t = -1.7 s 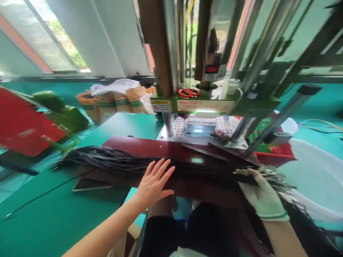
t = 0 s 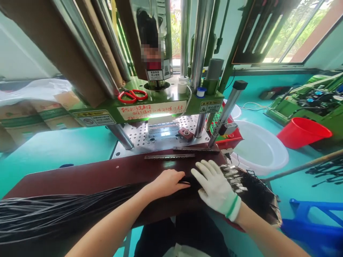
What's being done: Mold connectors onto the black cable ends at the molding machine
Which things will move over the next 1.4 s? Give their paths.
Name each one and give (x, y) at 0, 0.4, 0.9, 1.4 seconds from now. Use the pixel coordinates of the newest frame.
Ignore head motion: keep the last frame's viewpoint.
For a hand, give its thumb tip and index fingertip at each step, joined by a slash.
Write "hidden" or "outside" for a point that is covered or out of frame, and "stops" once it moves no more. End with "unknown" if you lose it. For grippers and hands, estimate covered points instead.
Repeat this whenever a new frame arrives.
bundle of black cables with metal ends: (137, 196) (142, 188) (142, 183) (127, 188)
left hand: (189, 181)/(180, 179) (188, 165)/(180, 164) (189, 168)/(181, 159) (142, 178)/(138, 169)
right hand: (202, 182)/(193, 168) (216, 174)/(206, 163) (206, 185)/(199, 178) (206, 179)/(196, 171)

